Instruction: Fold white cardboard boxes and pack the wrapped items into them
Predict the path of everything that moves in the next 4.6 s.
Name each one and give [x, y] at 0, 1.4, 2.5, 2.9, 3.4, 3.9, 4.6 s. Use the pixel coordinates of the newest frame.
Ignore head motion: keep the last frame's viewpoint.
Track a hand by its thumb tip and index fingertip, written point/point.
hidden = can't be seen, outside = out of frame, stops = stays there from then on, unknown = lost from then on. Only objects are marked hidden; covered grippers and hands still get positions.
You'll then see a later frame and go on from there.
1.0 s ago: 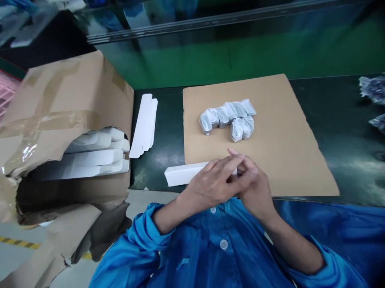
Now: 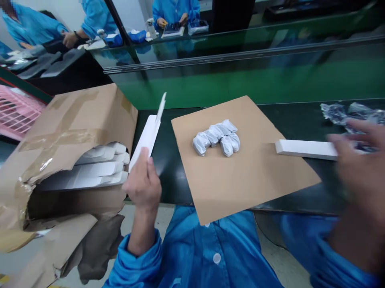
white cardboard box: [153, 136] [199, 178] [204, 199] [204, 208] [186, 189] [197, 172] [189, 183]
small wrapped item: [227, 146] [227, 146] [227, 146] [227, 146] [215, 155] [231, 160] [243, 174]
left hand: [156, 161]/[151, 146] [210, 189]/[181, 159] [215, 193]/[195, 160] [211, 192]/[200, 166] [177, 163]/[171, 161] [199, 185]/[217, 173] [200, 187]/[225, 184]
right hand: [292, 144]/[290, 130] [213, 190]/[215, 167] [211, 179]/[203, 175] [209, 185]/[201, 178] [214, 160]/[218, 153] [240, 167]/[228, 164] [249, 185]/[245, 171]

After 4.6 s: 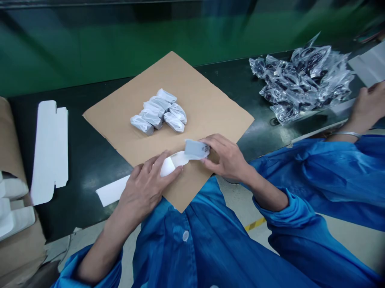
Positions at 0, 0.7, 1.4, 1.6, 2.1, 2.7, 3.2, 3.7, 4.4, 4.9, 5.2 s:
white cardboard box: [140, 181] [136, 183] [135, 186] [129, 184] [124, 184] [132, 178] [131, 183] [125, 191] [265, 104] [252, 126] [252, 126]
white cardboard box: [50, 151] [50, 151] [50, 151] [50, 151] [50, 151] [50, 151] [50, 151] [50, 151] [50, 151] [50, 151] [47, 143]
small wrapped item: [196, 149] [182, 163] [185, 174] [173, 166] [164, 161] hidden hidden hidden hidden hidden hidden
brown cardboard sheet: [171, 122] [171, 122] [171, 122] [171, 122] [171, 122] [171, 122] [171, 122] [171, 122] [167, 131] [165, 137] [165, 137]
left hand: [154, 179]/[180, 166] [160, 179]/[179, 174] [161, 185]/[179, 185] [159, 182]/[174, 178] [155, 175]/[168, 166] [158, 173]/[170, 162] [150, 179]/[157, 180] [145, 191]/[151, 206] [185, 186]/[186, 167] [89, 160]/[66, 141] [56, 153]/[31, 143]
right hand: [202, 158]/[196, 146] [192, 165]/[185, 160] [196, 174]/[182, 166] [184, 166]/[170, 158] [168, 175]/[165, 141] [175, 169]/[175, 139] [181, 175]/[178, 137] [170, 211]/[148, 189] [287, 71]/[283, 95] unknown

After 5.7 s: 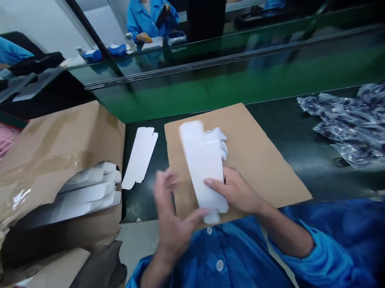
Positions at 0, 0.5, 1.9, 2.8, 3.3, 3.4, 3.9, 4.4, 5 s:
white cardboard box: [203, 170] [211, 191] [200, 208] [205, 210] [197, 199] [196, 200] [182, 187] [178, 191] [178, 194]
small wrapped item: [217, 151] [217, 151] [217, 151] [217, 151] [217, 157] [221, 166] [230, 174] [220, 193] [217, 186]
left hand: [202, 200]/[166, 166] [186, 187]/[186, 179] [208, 199]/[200, 181] [209, 198]/[193, 171] [197, 199]/[197, 179] [206, 217]/[208, 192] [200, 200]/[210, 183] [197, 202]/[213, 203] [199, 196]/[212, 189]
right hand: [203, 179]/[197, 174] [213, 204]/[207, 178] [204, 176]/[203, 174] [208, 193]/[200, 185] [222, 161]/[219, 158] [232, 165]/[226, 164] [235, 182]/[231, 170] [230, 195]/[221, 189] [225, 195]/[216, 171]

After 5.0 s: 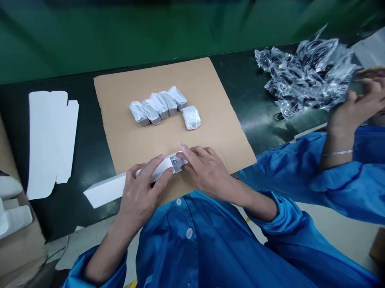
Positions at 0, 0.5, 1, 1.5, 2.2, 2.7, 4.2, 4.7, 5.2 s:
white cardboard box: [132, 182] [158, 173] [272, 124] [272, 124] hidden hidden hidden hidden hidden
white cardboard box: [52, 143] [52, 143] [52, 132] [112, 222] [116, 221] [130, 204] [145, 188] [150, 192] [162, 178]
left hand: [160, 177]/[172, 167] [165, 183]/[165, 176] [62, 150]/[32, 138] [149, 186]/[112, 171] outside [87, 224]/[101, 204] [160, 172]/[143, 158] [167, 171]/[122, 139] [154, 156]/[133, 141]
right hand: [187, 170]/[174, 146] [183, 158]/[183, 132] unknown

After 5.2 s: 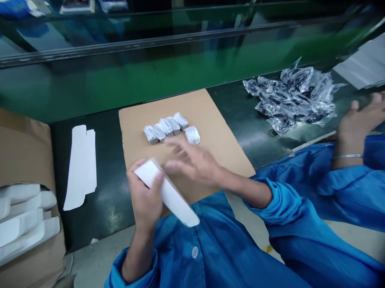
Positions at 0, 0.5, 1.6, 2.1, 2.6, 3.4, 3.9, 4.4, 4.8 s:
white cardboard box: [167, 192] [161, 187] [143, 186] [162, 177] [237, 145] hidden hidden hidden hidden
white cardboard box: [81, 166] [81, 166] [81, 166] [81, 166] [77, 158] [174, 185] [181, 181] [180, 187] [178, 159]
small wrapped item: [192, 135] [204, 140] [178, 174] hidden hidden hidden hidden hidden hidden
left hand: [160, 172]/[144, 160] [177, 204]/[178, 178] [174, 183]/[182, 180] [171, 188]/[176, 180] [82, 172]/[56, 164] [138, 183]/[131, 169] [147, 186]/[152, 181] [149, 191]/[153, 185] [123, 189]/[120, 175]
right hand: [168, 161]/[167, 146] [211, 132]/[208, 130] [188, 181]/[175, 161] [190, 156]/[189, 140] [223, 125]/[213, 111] [180, 195]/[170, 165] [183, 189]/[173, 169] [187, 192]/[167, 175] [189, 169]/[186, 152]

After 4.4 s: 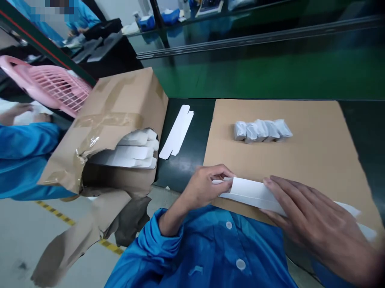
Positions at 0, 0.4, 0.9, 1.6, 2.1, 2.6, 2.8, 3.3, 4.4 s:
white cardboard box: [271, 200] [276, 171] [252, 194] [243, 199] [256, 204] [253, 210] [229, 179] [230, 180] [222, 172]
small wrapped item: [283, 130] [283, 130] [283, 130] [283, 130] [283, 130] [283, 130] [283, 130] [288, 151] [275, 186]
left hand: [230, 182]/[235, 180] [221, 170]/[222, 157] [256, 186]/[233, 147] [254, 200]/[248, 181] [260, 199]/[243, 159] [256, 197]/[245, 156] [227, 154]/[212, 140] [230, 191]/[252, 187] [235, 182]/[252, 193]
right hand: [271, 210]/[267, 181] [285, 189]/[294, 170] [269, 191]/[266, 161] [288, 172]/[274, 166] [258, 179]/[257, 177] [261, 192]/[251, 180] [282, 142]/[286, 117] [310, 158]/[301, 141] [281, 195]/[273, 180]

